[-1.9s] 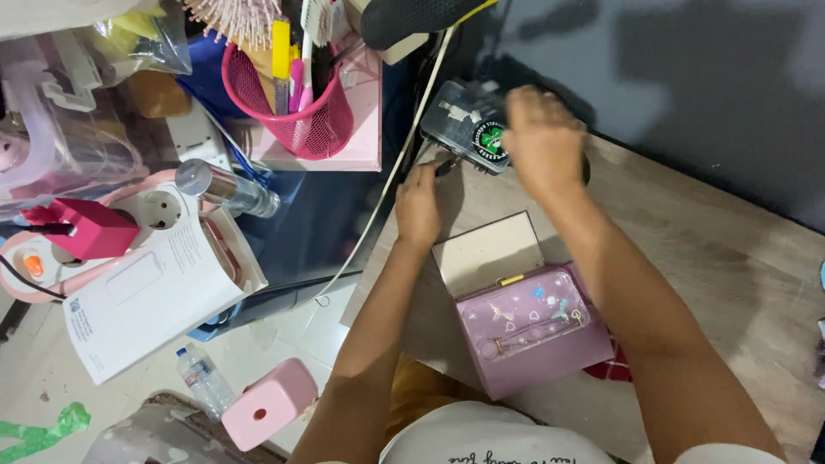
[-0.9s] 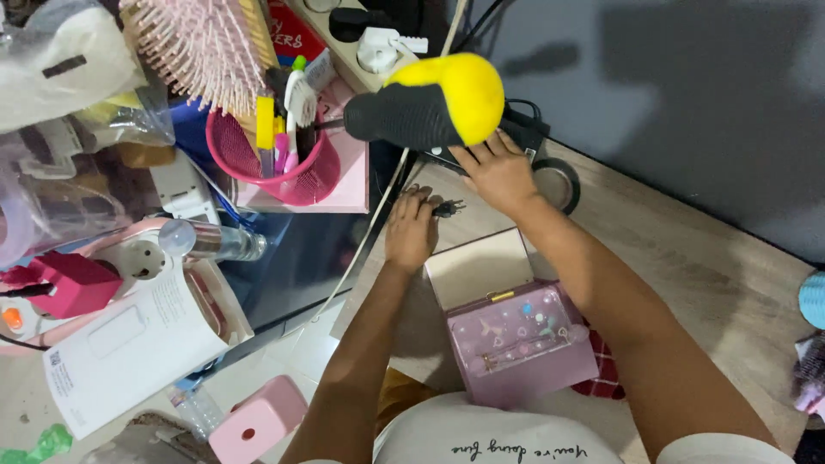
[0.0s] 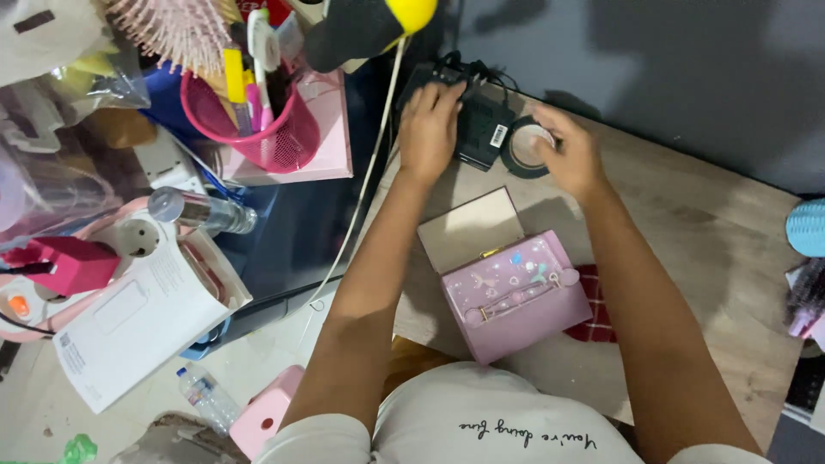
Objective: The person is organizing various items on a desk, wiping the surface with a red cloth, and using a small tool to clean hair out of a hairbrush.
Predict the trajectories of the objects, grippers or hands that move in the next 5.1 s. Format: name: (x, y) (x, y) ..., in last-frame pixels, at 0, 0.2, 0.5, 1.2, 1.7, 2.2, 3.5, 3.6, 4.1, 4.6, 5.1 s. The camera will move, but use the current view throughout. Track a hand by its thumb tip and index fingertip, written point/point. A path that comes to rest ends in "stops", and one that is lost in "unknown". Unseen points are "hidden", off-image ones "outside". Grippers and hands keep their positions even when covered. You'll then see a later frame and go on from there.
pink jewelry box: (516, 295) (516, 295) (516, 295) (512, 296) (500, 288) (529, 253) (540, 264) (527, 268) (535, 249) (529, 255) (527, 251)
red checkered cloth: (593, 307) (593, 307) (593, 307) (643, 277) (623, 274) (623, 274) (613, 255) (675, 269) (484, 266) (599, 329) (625, 329)
clear decorated phone case: (508, 280) (508, 280) (508, 280) (508, 280) (508, 280) (509, 264) (682, 313) stops
left hand: (456, 106)/(463, 86) (463, 108)/(473, 88) (472, 187)/(476, 176) (468, 246)/(461, 221) (440, 249)/(443, 235) (505, 309)/(490, 301) (503, 311)/(481, 232) (498, 308)/(455, 229) (487, 294)/(473, 244) (484, 299)/(459, 281) (503, 299)/(500, 290)
right hand: (531, 141)/(533, 109) (571, 167)/(572, 142) (583, 232)/(574, 214) (628, 284)/(639, 254) (537, 296)/(549, 242) (506, 296)/(504, 239) (615, 275)/(622, 251) (662, 274)/(679, 251) (487, 295)/(468, 286) (592, 315)/(604, 293) (531, 262)/(531, 242)

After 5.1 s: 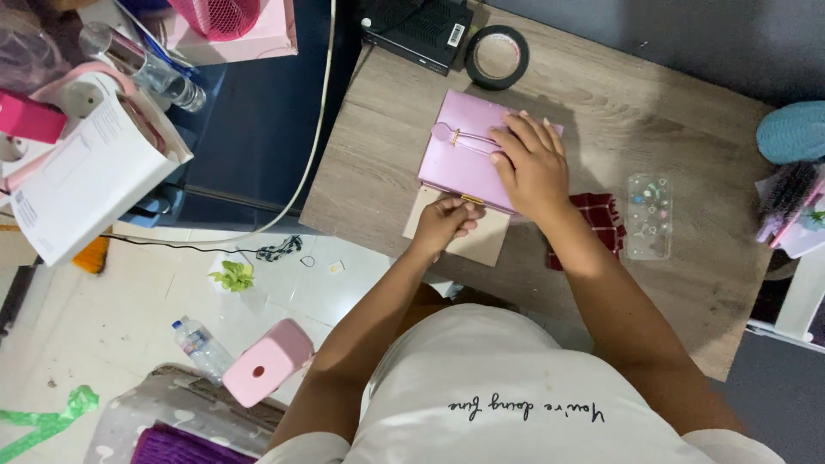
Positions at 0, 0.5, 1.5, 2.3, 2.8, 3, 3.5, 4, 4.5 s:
pink jewelry box: (491, 152) (489, 151) (486, 148) (494, 146) (492, 145) (493, 146) (500, 134) (500, 128) (500, 126)
folded white paper slip: hidden hidden (483, 224) (486, 228) (483, 231) (482, 221) (488, 186) stops
left hand: (469, 206)/(469, 202) (463, 205)/(464, 206) (448, 248)/(449, 250) (448, 248)/(449, 251) (450, 248)/(450, 251) (454, 235)/(456, 238) (474, 190)/(478, 181) (460, 217)/(463, 181) (459, 224)/(460, 202)
right hand: (491, 154)/(490, 133) (490, 154)/(490, 133) (491, 147)/(490, 125) (494, 206)/(499, 212) (491, 204)/(498, 200) (476, 229)/(487, 224) (485, 211)/(547, 171) (517, 183)/(533, 158) (499, 198)/(532, 157)

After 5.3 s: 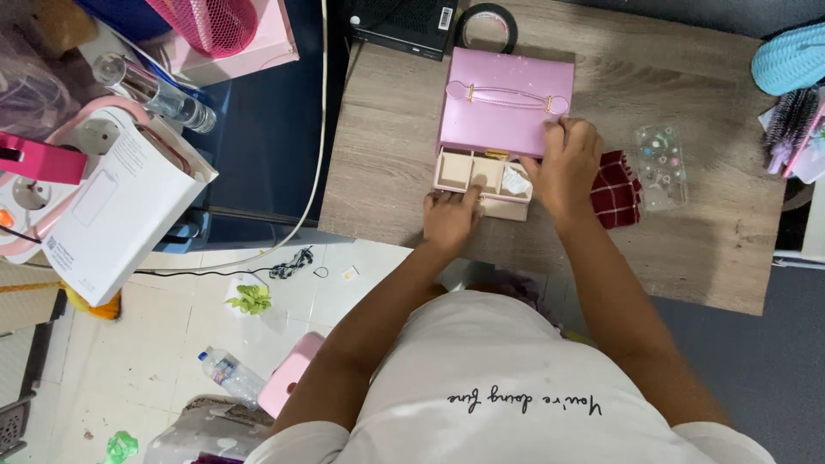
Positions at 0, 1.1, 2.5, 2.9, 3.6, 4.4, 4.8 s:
left hand: (477, 216)/(477, 194) (477, 134)/(489, 123) (478, 163)/(486, 118) (483, 149)/(487, 117) (474, 198)/(471, 185) (460, 176)/(464, 150) (462, 165)/(471, 131)
right hand: (527, 147)/(549, 128) (528, 172)/(546, 128) (517, 151)/(548, 126) (515, 149)/(545, 125) (488, 190)/(499, 154) (506, 161)/(512, 156) (549, 116)/(538, 102)

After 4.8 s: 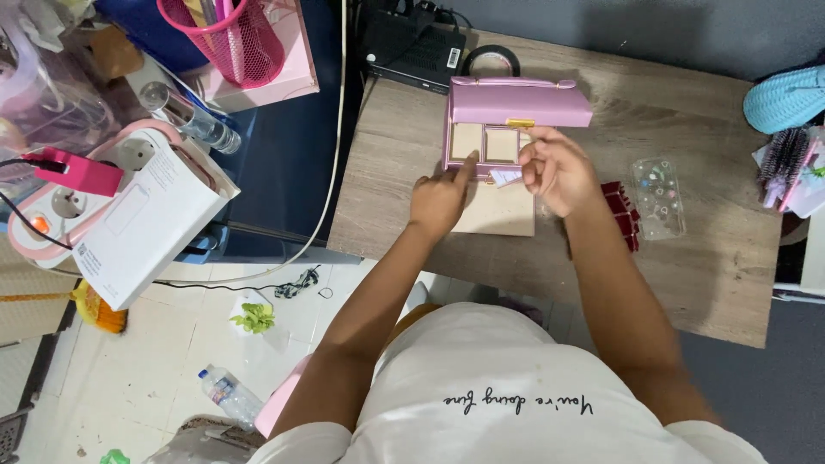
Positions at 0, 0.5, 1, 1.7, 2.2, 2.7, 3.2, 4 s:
left hand: (463, 188)/(471, 157) (463, 163)/(462, 160) (479, 147)/(492, 101) (462, 167)/(493, 113) (468, 167)/(482, 113) (463, 163)/(480, 115) (461, 162)/(473, 106) (462, 154)/(472, 87)
right hand: (543, 144)/(533, 132) (558, 121)/(546, 102) (513, 193)/(513, 175) (487, 180)/(483, 180) (495, 214)/(495, 221) (525, 197)/(497, 191) (509, 213)/(509, 197) (490, 151)/(508, 114)

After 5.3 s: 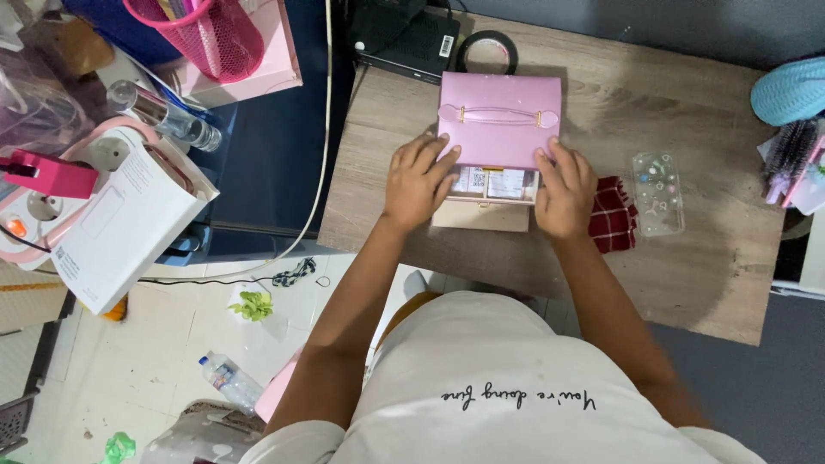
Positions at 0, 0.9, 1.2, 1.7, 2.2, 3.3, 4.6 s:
left hand: (454, 175)/(460, 151) (453, 166)/(456, 145) (455, 175)/(461, 139) (470, 181)/(466, 142) (473, 176)/(473, 132) (448, 154)/(508, 116) (480, 163)/(510, 124)
right hand: (551, 180)/(536, 152) (537, 166)/(540, 145) (505, 236)/(511, 219) (521, 178)/(538, 141) (510, 173)/(522, 137) (508, 177)/(516, 148) (507, 171)/(515, 144)

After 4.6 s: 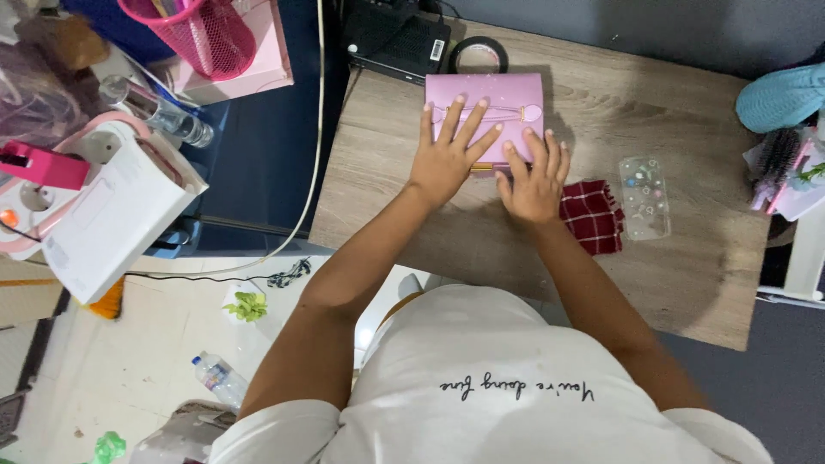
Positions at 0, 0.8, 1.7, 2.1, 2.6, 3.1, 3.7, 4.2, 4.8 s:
pink jewelry box: (485, 121) (488, 121) (384, 89) (377, 95) (376, 94) (390, 152) (402, 94) (432, 104) (381, 100)
red checkered cloth: (592, 215) (592, 215) (592, 215) (592, 215) (539, 213) (529, 197) stops
black tape roll: (478, 59) (478, 59) (478, 59) (478, 59) (478, 59) (478, 59) (497, 75) (488, 74) (569, 109)
left hand: (472, 167)/(502, 128) (412, 106)/(391, 104) (383, 151)/(372, 91) (377, 155)/(367, 92) (385, 154)/(394, 80) (398, 209)/(401, 162) (406, 165)/(421, 101) (431, 172)/(452, 110) (389, 155)/(401, 106)
right hand: (499, 175)/(507, 148) (531, 185)/(572, 118) (406, 154)/(422, 95) (432, 164)/(461, 106) (547, 212)/(554, 194) (480, 135)/(483, 118) (468, 66)/(471, 72) (489, 100)/(504, 79) (538, 134)/(559, 130)

